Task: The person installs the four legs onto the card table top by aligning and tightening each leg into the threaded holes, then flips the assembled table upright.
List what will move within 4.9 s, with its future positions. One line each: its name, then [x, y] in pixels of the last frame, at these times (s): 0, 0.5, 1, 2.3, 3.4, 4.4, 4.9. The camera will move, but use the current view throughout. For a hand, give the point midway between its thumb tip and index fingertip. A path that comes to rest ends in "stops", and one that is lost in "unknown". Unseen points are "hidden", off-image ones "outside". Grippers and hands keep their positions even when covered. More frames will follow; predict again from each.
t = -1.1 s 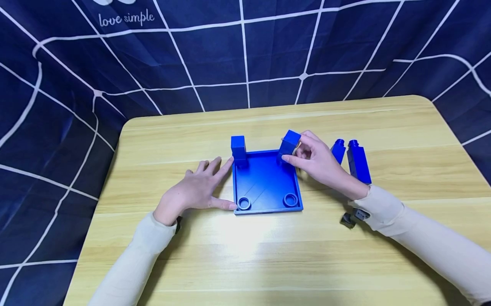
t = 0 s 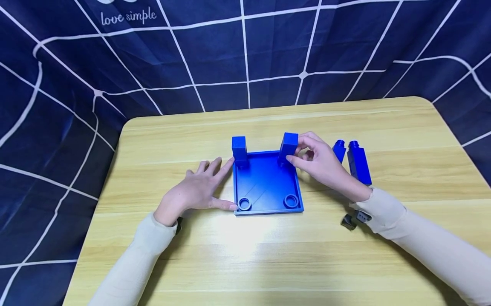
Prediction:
right hand: [299, 155] [299, 155] [299, 154] [299, 156] [296, 146] [319, 150] [348, 149]

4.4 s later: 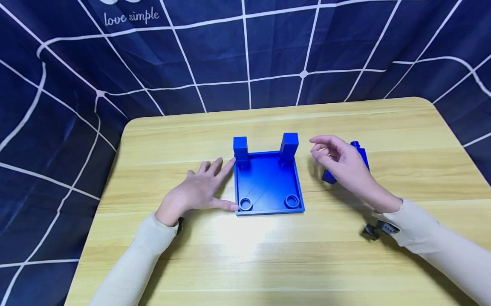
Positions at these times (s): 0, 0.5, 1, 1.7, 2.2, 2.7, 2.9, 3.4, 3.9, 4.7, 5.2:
blue square table leg: [362, 156] [362, 156] [361, 161] [359, 161] [364, 156] [367, 150] [367, 151] [364, 151] [370, 149] [364, 155] [357, 163]
right hand: [320, 145] [348, 144] [370, 144] [368, 155] [379, 150] [378, 146] [378, 146] [380, 151] [379, 155] [370, 160] [364, 164]

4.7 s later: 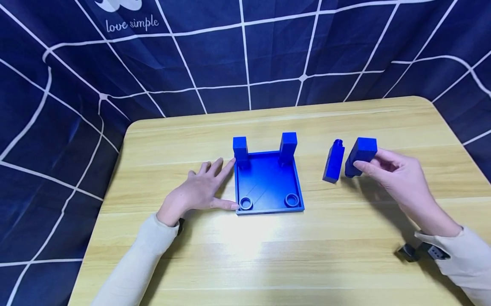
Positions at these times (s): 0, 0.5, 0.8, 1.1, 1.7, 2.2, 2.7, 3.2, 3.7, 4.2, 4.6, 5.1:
blue square table leg: [361, 156] [354, 164] [341, 167] [325, 170] [291, 177] [269, 182] [256, 185] [250, 191] [248, 194] stops
right hand: [367, 161] [361, 165] [350, 168] [336, 175] [308, 186] [289, 189] [277, 191] [262, 198] [255, 197] [254, 197] stops

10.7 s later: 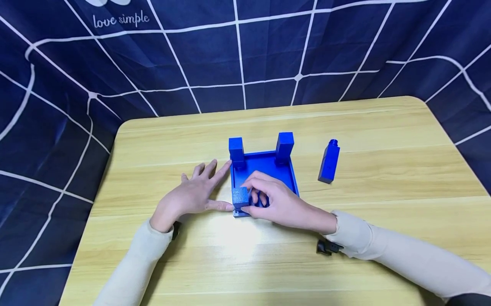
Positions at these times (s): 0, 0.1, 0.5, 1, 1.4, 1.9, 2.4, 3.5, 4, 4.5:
right hand: [248, 202] [247, 202] [244, 203] [248, 206] [250, 203] [247, 202] [250, 203] [244, 199] [248, 200] [261, 193]

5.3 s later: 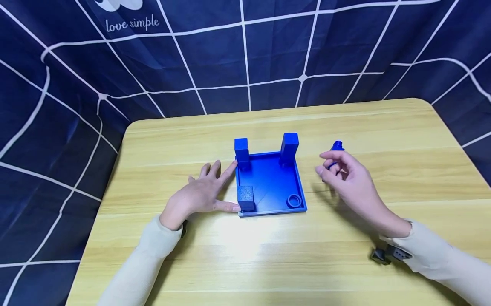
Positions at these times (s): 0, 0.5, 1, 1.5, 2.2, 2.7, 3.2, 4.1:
blue square table leg: [335, 153] [333, 163] [332, 163] [328, 166] [330, 165] [339, 163] [337, 166] [330, 173]
right hand: [328, 163] [348, 158] [343, 157] [340, 165] [340, 161] [342, 164] [342, 169] [336, 171]

